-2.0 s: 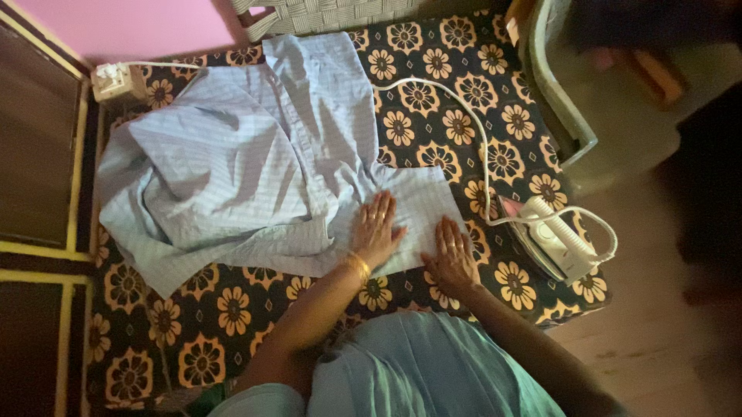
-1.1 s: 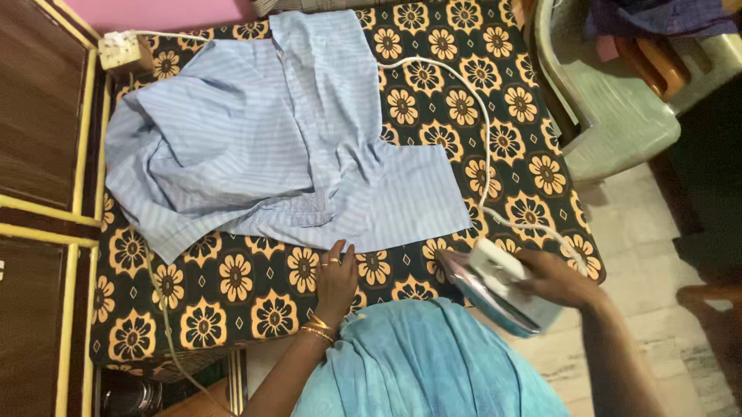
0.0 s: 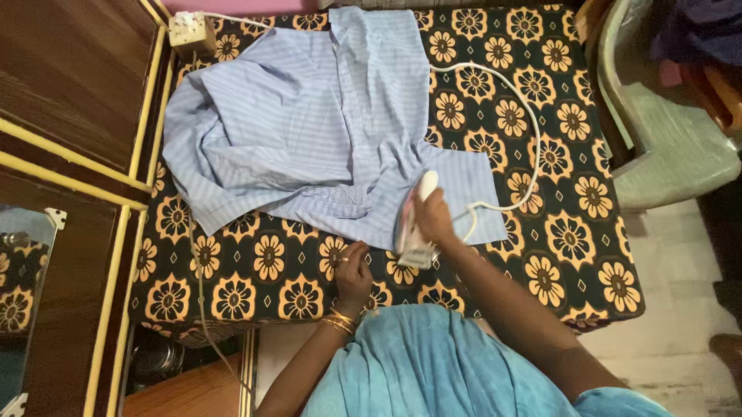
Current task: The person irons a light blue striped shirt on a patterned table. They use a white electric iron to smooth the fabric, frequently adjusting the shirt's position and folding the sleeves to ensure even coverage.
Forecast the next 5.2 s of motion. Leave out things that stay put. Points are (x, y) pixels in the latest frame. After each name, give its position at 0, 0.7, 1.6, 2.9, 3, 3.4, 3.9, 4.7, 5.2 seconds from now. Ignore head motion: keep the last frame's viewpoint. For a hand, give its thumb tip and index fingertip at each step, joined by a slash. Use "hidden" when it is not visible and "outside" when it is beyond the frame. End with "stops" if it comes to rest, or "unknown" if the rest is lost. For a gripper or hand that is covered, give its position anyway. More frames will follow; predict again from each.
white electric iron: (417, 222) (437, 185) (478, 189) (433, 216) (441, 208) (413, 246) (495, 203) (567, 231) (547, 243)
left hand: (360, 257)/(365, 246) (367, 264)/(372, 248) (379, 267)/(381, 252) (375, 268)/(376, 252) (373, 268)/(374, 253) (368, 267)/(373, 256) (368, 267)/(372, 258) (306, 204)/(294, 184) (314, 208)/(300, 202)
right hand: (415, 202)/(424, 193) (441, 151)/(458, 157) (477, 166)/(494, 166) (426, 184)/(449, 181) (433, 174)/(455, 177) (409, 214)/(427, 216) (489, 176)/(505, 174) (565, 219)/(585, 212) (540, 232)/(558, 218)

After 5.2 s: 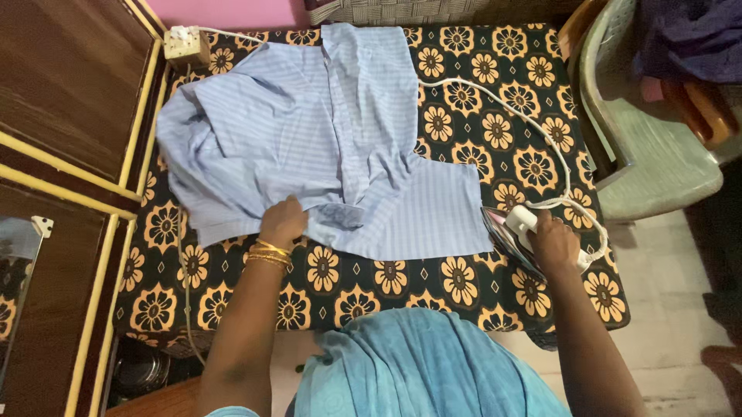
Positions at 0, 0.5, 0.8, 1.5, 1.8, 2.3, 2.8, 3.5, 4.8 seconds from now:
light blue striped shirt: (308, 148) (337, 144) (358, 159) (327, 148) (334, 169) (352, 188) (380, 37) (357, 153) (361, 149)
white electric iron: (529, 240) (550, 255) stops
left hand: (307, 211)/(293, 206) (419, 117)/(460, 107) (483, 142)/(471, 36) (165, 79)/(150, 57) (159, 127)/(118, 102) (206, 91)/(188, 80) (95, 31)/(90, 19) (350, 232)/(348, 234) (372, 251)/(374, 241)
right hand: (527, 234)/(544, 220) (450, 259)/(458, 245) (412, 269)/(415, 237) (475, 218)/(468, 213) (527, 262)/(522, 240) (555, 211)/(562, 204) (644, 66)/(654, 58) (482, 269)/(479, 262) (479, 267)/(475, 259)

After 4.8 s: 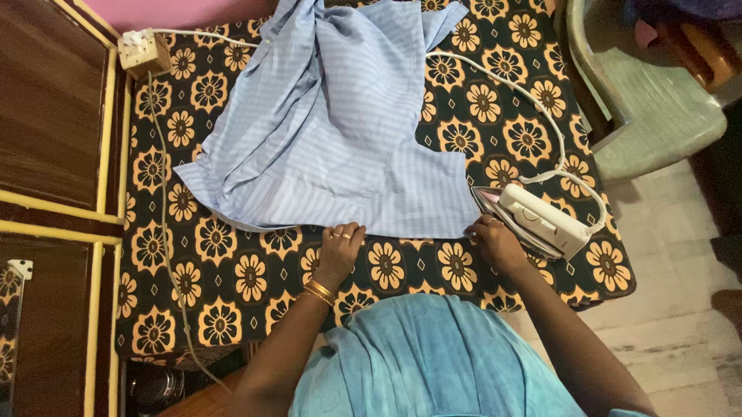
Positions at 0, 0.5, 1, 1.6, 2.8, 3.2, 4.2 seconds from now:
white electric iron: (536, 222) (536, 222) (536, 222) (536, 222) (536, 222) (536, 222) (411, 245)
left hand: (361, 236)/(362, 227) (355, 238)/(359, 223) (352, 259)/(357, 251) (403, 152)/(409, 150) (460, 198)/(463, 178) (467, 204)/(466, 176) (335, 235)/(335, 250)
right hand: (471, 239)/(467, 232) (474, 241)/(472, 230) (474, 267)/(466, 260) (446, 169)/(446, 164) (474, 251)/(492, 235) (496, 257)/(504, 238) (424, 248)/(431, 237)

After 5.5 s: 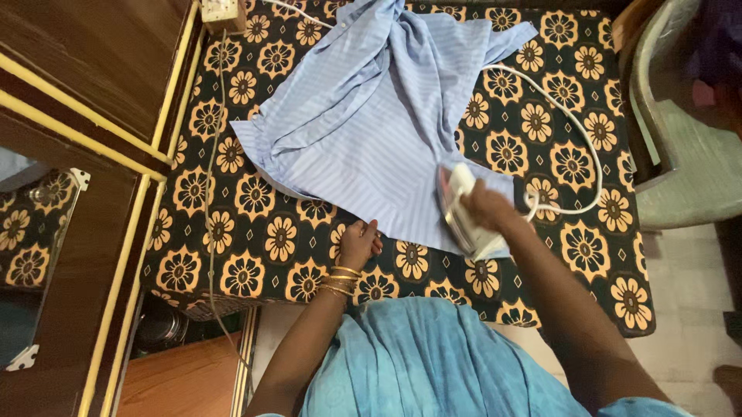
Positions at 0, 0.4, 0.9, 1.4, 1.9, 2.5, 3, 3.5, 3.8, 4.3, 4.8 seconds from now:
light blue striped shirt: (377, 127) (375, 127) (377, 125) (377, 124) (370, 122) (374, 121) (375, 122) (375, 125) (379, 125) (421, 117) (444, 136)
white electric iron: (467, 212) (462, 211) (406, 225) (450, 190) (485, 183) (486, 233) (423, 234) (498, 215) (573, 255) (641, 273) (641, 273)
left hand: (376, 221)/(374, 236) (371, 219)/(374, 234) (362, 215)/(367, 222) (367, 216)/(371, 221) (387, 223)/(378, 235) (377, 215)/(378, 232) (358, 212)/(363, 212) (303, 200)/(291, 200) (315, 181)/(316, 192) (394, 175)/(402, 173) (408, 199)/(399, 185)
right hand: (461, 194)/(476, 193) (464, 183)/(475, 190) (411, 197)/(430, 182) (459, 156)/(473, 149) (490, 153)/(499, 162) (477, 212)/(492, 218) (412, 213)/(428, 202) (485, 195)/(493, 191) (566, 241)/(581, 242) (449, 295)/(446, 265) (438, 242)/(438, 227)

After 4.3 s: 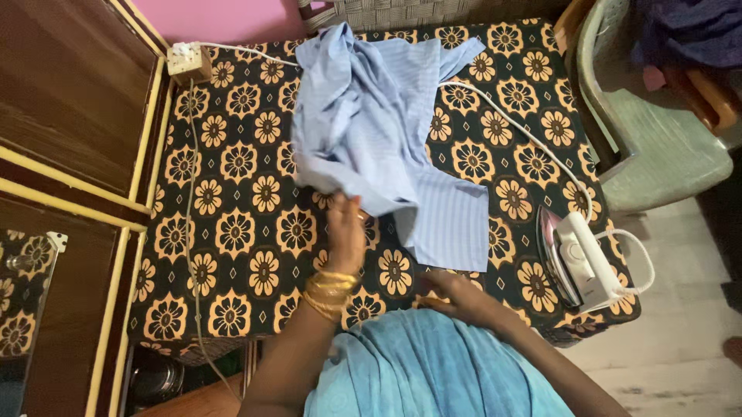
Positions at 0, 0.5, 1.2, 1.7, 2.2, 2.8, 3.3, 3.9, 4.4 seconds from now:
light blue striped shirt: (377, 139) (398, 154) (392, 161) (398, 177) (355, 205) (401, 187) (390, 52) (378, 176) (377, 192)
white electric iron: (577, 262) (577, 262) (577, 262) (577, 262) (577, 262) (577, 262) (577, 262) (577, 262) (563, 255)
left hand: (358, 194)/(366, 192) (370, 214)/(363, 203) (379, 232)/(384, 224) (399, 251)/(424, 241) (259, 213)/(287, 215) (215, 50)/(220, 37) (186, 46)/(199, 56) (241, 222)/(248, 209) (253, 251)/(244, 246)
right hand: (425, 304)/(420, 275) (405, 253)/(403, 238) (399, 270)/(396, 258) (408, 243)/(404, 228) (472, 289)/(472, 263) (626, 155)/(630, 144) (634, 141)/(639, 139) (515, 269)/(519, 264) (562, 266)/(583, 255)

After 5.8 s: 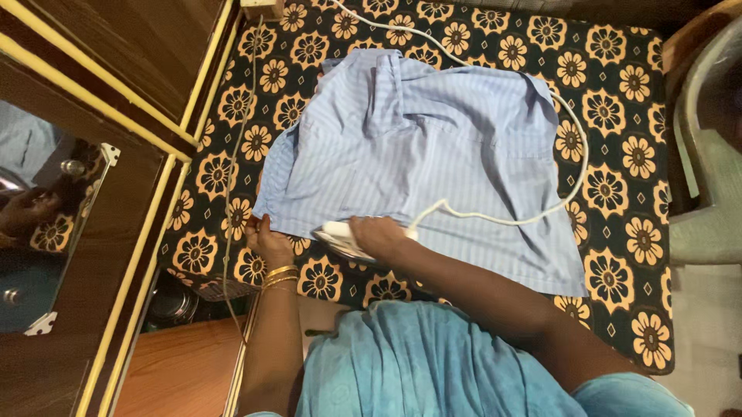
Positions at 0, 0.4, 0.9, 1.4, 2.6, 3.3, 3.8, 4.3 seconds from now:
white electric iron: (354, 240) (342, 237) (549, 282) (432, 270) (528, 287) stops
left hand: (267, 216)/(257, 211) (259, 221)/(251, 214) (273, 219)/(256, 212) (275, 219)/(256, 212) (405, 201)/(409, 179) (418, 149)/(427, 132) (412, 135)/(418, 121) (423, 138)/(420, 134)
right hand: (358, 235)/(361, 225) (345, 231)/(342, 221) (555, 285)/(563, 274) (447, 275)/(439, 255) (535, 191)/(538, 178) (534, 169)/(547, 175) (532, 167)/(545, 166) (528, 163)/(537, 168)

